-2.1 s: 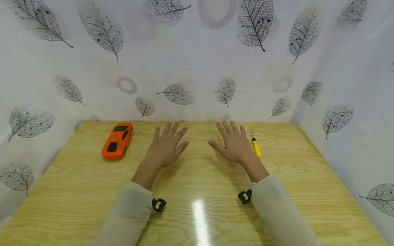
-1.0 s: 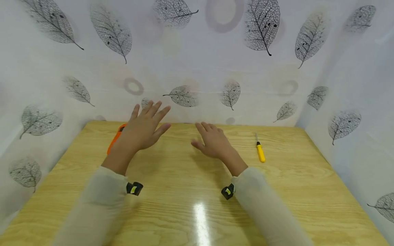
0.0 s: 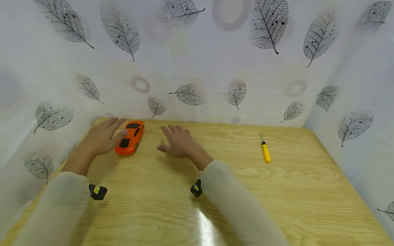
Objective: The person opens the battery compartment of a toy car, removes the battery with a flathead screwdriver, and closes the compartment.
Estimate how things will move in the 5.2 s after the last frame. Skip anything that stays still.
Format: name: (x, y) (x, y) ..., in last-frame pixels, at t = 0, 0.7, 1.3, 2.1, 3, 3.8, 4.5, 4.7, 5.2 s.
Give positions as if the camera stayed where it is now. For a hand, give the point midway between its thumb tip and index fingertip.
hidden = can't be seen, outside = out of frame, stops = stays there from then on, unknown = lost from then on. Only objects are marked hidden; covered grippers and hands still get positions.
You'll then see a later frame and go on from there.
orange toy car: (130, 138) (130, 138) (133, 137) (139, 138) (160, 136) (177, 138) (196, 140) (201, 141) (214, 145)
left hand: (126, 125) (124, 130) (125, 135) (133, 135) (152, 134) (169, 137) (188, 139) (193, 140) (205, 147)
right hand: (158, 137) (138, 144) (129, 144) (136, 144) (156, 142) (174, 145) (194, 147) (201, 149) (216, 155)

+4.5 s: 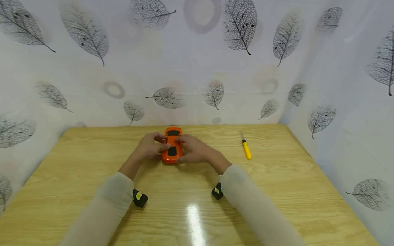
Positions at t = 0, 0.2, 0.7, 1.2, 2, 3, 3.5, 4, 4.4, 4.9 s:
orange toy car: (173, 145) (179, 146) (192, 151) (194, 151) (195, 152) (193, 150) stops
left hand: (168, 143) (174, 144) (187, 150) (189, 147) (186, 151) (182, 148) (181, 147) (186, 147) stops
right hand: (175, 151) (182, 152) (198, 158) (199, 158) (202, 157) (207, 154) (214, 155) (201, 153) (194, 157) (200, 155)

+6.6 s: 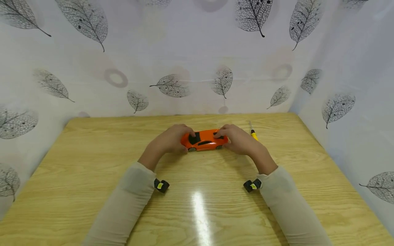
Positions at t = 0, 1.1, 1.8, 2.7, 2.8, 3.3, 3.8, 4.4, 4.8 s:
left hand: (190, 145) (192, 144) (190, 146) (187, 140) (187, 138) (187, 131) (186, 129) stops
right hand: (219, 142) (217, 142) (217, 143) (219, 138) (219, 137) (219, 129) stops

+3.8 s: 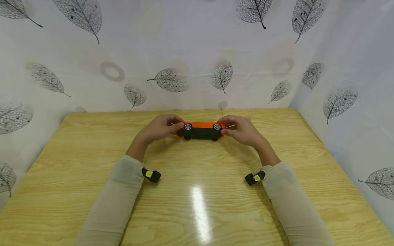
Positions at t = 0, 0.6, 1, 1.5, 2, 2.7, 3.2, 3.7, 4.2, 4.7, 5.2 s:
orange toy car: (201, 131) (200, 131) (199, 132) (197, 134) (196, 136) (196, 138) stops
left hand: (184, 125) (182, 128) (181, 125) (181, 124) (180, 125) (179, 128) (179, 128) (179, 126) (187, 136) (187, 142) (185, 138)
right hand: (219, 127) (218, 127) (218, 127) (217, 128) (215, 130) (216, 134) (216, 135) (214, 134) (205, 139) (204, 148) (203, 151)

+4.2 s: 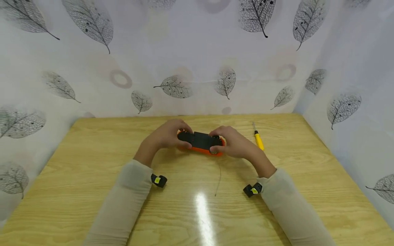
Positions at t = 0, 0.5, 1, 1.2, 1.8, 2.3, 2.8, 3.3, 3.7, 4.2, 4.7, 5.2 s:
left hand: (192, 140) (192, 146) (189, 143) (188, 141) (189, 138) (192, 142) (193, 142) (192, 142) (192, 137) (190, 129) (192, 137) (194, 142)
right hand: (209, 144) (208, 152) (207, 155) (205, 156) (204, 158) (205, 157) (203, 160) stops

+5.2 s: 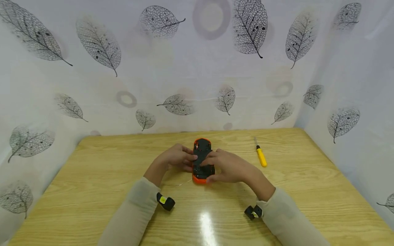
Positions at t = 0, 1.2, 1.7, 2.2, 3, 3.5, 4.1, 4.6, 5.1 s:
black battery cover: (202, 159) (209, 162) (208, 162) (208, 161) (208, 161) (208, 161) (208, 161) (209, 158) (213, 150)
right hand: (204, 174) (212, 159) (211, 159) (212, 160) (212, 159) (212, 158) (212, 156) (215, 152) (223, 144)

